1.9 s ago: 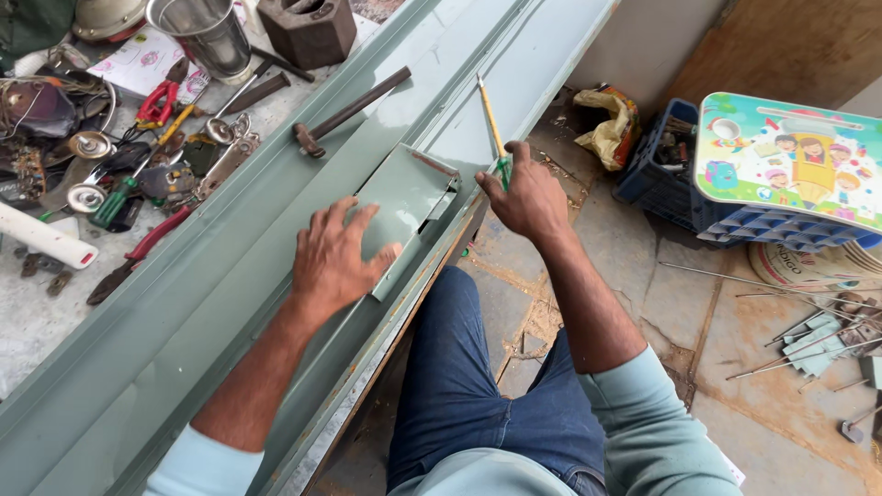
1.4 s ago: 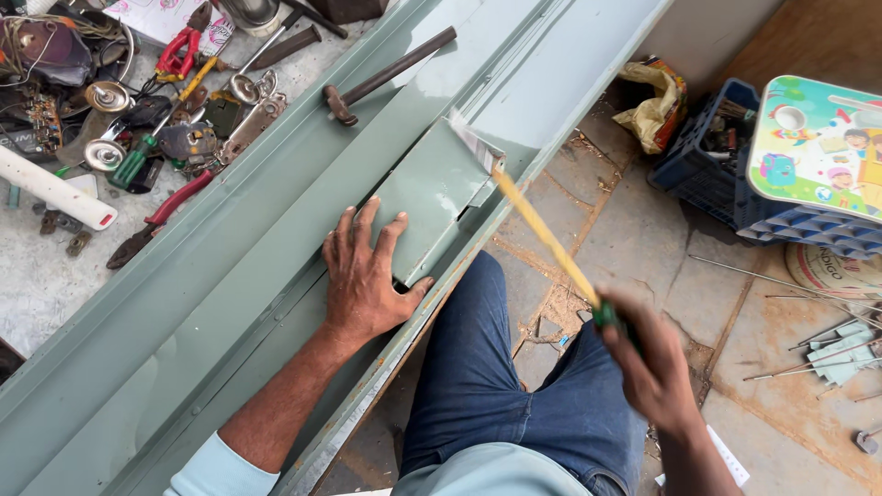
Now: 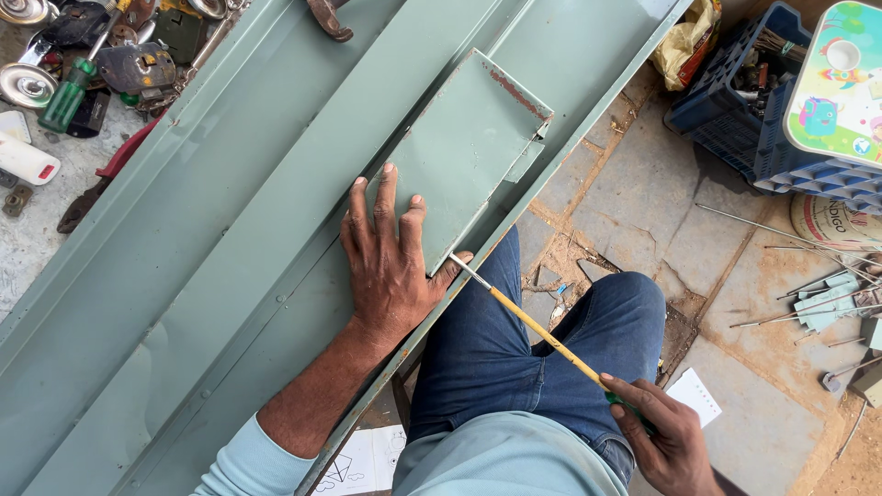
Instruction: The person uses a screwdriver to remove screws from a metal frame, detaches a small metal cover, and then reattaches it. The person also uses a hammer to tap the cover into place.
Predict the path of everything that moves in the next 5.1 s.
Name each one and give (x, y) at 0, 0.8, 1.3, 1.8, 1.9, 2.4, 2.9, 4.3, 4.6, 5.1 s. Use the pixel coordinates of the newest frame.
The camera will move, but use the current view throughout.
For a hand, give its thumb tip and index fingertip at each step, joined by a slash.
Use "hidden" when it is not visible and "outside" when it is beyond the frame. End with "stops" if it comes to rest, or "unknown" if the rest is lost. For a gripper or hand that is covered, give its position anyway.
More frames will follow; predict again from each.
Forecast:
long yellow screwdriver with green handle: (554, 342) (569, 336) (576, 332) (577, 335) (575, 335) (572, 335) (574, 337) (561, 334) stops
left hand: (469, 257)/(417, 202) (462, 260)/(411, 185) stops
right hand: (614, 410)/(606, 376) (650, 411)/(640, 376) (655, 392)/(644, 377) (650, 391)/(640, 384) (652, 389)/(640, 387) (640, 395)/(643, 389) (632, 402)/(649, 377) (624, 397)/(625, 375) (625, 396)/(618, 370) (611, 400)/(627, 378)

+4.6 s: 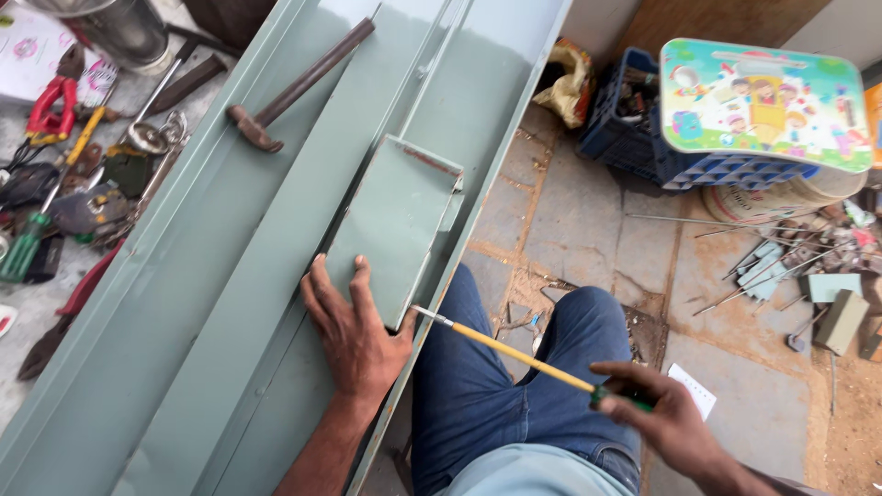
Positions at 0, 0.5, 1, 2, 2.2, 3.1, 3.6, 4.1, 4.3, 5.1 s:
long yellow screwdriver with green handle: (531, 361) (524, 359) (517, 351) (496, 352) (488, 350) (510, 360) (517, 347) (522, 347) (524, 343) (531, 346)
small grey-green metal cover: (393, 230) (389, 224) (386, 227) (370, 227) (373, 227) (380, 226) stops
left hand: (416, 309)/(360, 259) (417, 309)/(359, 258) (406, 308)/(354, 258) (389, 295)/(331, 263) (392, 296)/(333, 264) (408, 297)/(345, 261) stops
right hand: (601, 397)/(589, 374) (588, 405)/(596, 380) (592, 389)/(582, 375) (550, 387)/(534, 368) (552, 384)/(532, 366) (571, 403)/(570, 374) (576, 388)/(573, 369) (590, 370)/(586, 394) (587, 385)/(592, 371) (598, 388)/(602, 358)

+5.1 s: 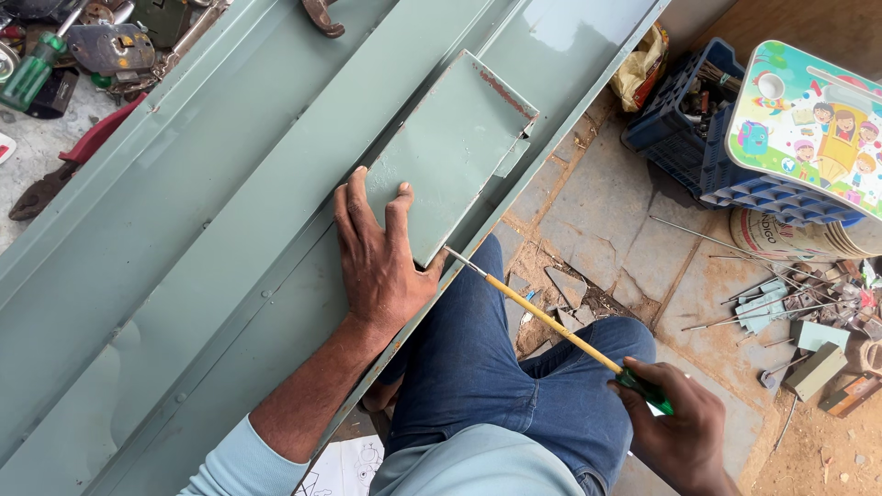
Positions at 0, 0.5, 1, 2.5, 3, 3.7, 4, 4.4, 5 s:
long yellow screwdriver with green handle: (558, 328) (564, 322) (597, 165) (568, 97) (568, 97) (568, 97) (568, 97) (575, 115) (531, 335)
left hand: (446, 252)/(404, 186) (447, 251)/(405, 184) (446, 253)/(405, 186) (444, 252)/(409, 184) (439, 261)/(411, 191) (440, 256)/(414, 195) (447, 253)/(417, 198) (447, 256)/(429, 197) (459, 258)/(433, 207)
right hand: (615, 387)/(628, 359) (622, 383)/(635, 362) (634, 248)/(646, 233) (449, 248)/(455, 244) (450, 252)/(456, 247) (448, 254)/(455, 246) (518, 206)/(529, 184) (582, 203)/(596, 170) (572, 403)/(572, 368)

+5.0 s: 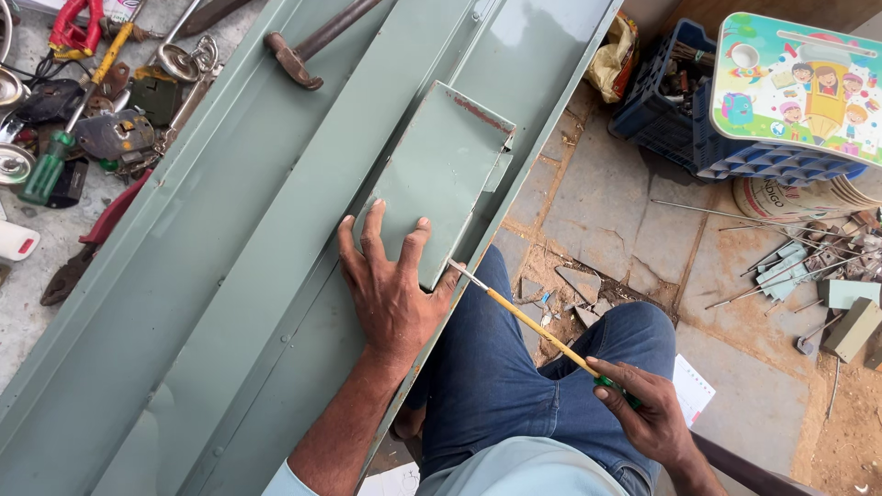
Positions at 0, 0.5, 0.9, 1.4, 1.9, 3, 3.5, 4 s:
long yellow screwdriver with green handle: (543, 332) (545, 335) (549, 330) (561, 329) (567, 326) (569, 323) (600, 187) (511, 31)
right hand: (595, 392)/(588, 358) (608, 386)/(592, 355) (605, 382)/(593, 350) (628, 378)/(623, 350) (635, 372)/(628, 362) (635, 370)/(634, 350) (638, 248)/(659, 239) (527, 76)/(537, 50)

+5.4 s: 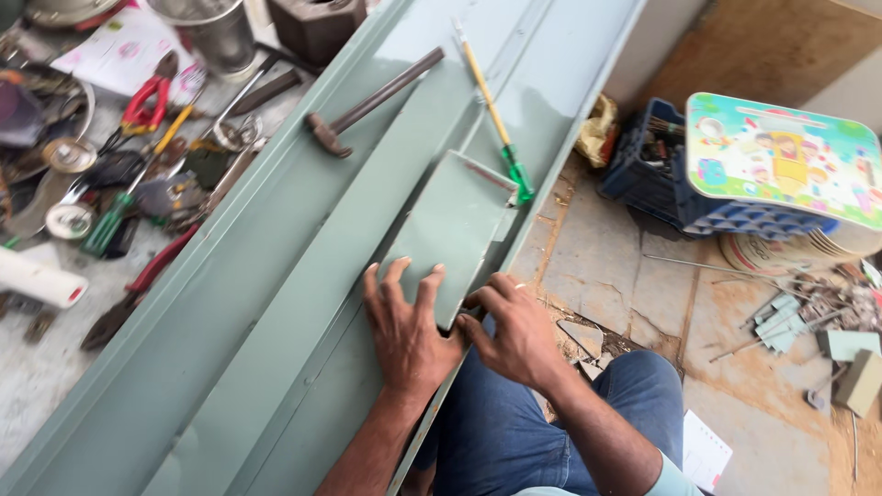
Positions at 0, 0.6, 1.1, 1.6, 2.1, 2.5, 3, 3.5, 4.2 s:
small grey-green metal cover: (448, 237) (457, 238) (460, 239) (443, 231) (450, 217) (447, 241) (450, 243) (453, 240) (456, 236)
left hand: (462, 317)/(440, 269) (460, 315)/(439, 271) (461, 317)/(438, 272) (461, 316)/(437, 264) (471, 307)/(423, 247) (467, 313)/(417, 258) (457, 313)/(398, 267) (456, 308)/(371, 260) (456, 304)/(379, 252)
right hand: (466, 317)/(471, 307) (466, 315)/(473, 310) (468, 320)/(472, 312) (455, 291)/(450, 279) (280, 251)/(278, 221) (495, 237)/(497, 226) (510, 259)/(512, 240) (486, 289)/(498, 256) (527, 213)/(533, 195)

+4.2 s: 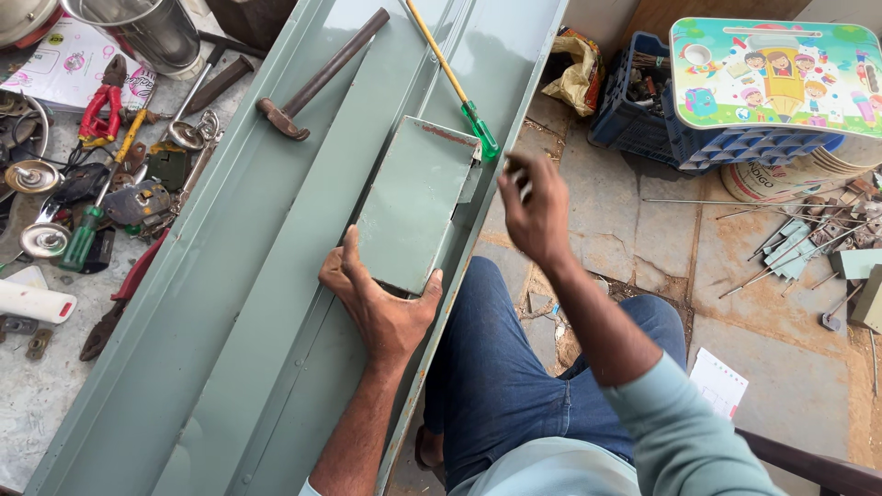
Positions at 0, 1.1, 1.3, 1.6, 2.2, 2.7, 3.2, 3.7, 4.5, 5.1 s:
long yellow screwdriver with green handle: (449, 74) (472, 82) (462, 79) (487, 67) (379, 215) (394, 228) stops
rusty metal hammer: (320, 79) (320, 79) (320, 79) (320, 79) (320, 79) (334, 73) (328, 66) (157, 124) (129, 160) (129, 160)
left hand: (436, 275)/(349, 231) (443, 271)/(357, 228) (443, 273)/(365, 226) (439, 268)/(371, 229) (421, 255)/(362, 235) (434, 250)/(382, 219) (441, 248)/(387, 221) (458, 270)/(412, 230) (441, 261)/(393, 229) (401, 271)/(364, 235)
right hand: (500, 177)/(504, 158) (493, 106)/(499, 95) (479, 112)/(493, 102) (503, 94)/(501, 99) (439, 205)/(425, 188) (359, 94)/(334, 66) (337, 80)/(328, 74) (201, 147)/(180, 142) (316, 228)/(278, 213) (446, 265)/(431, 235)

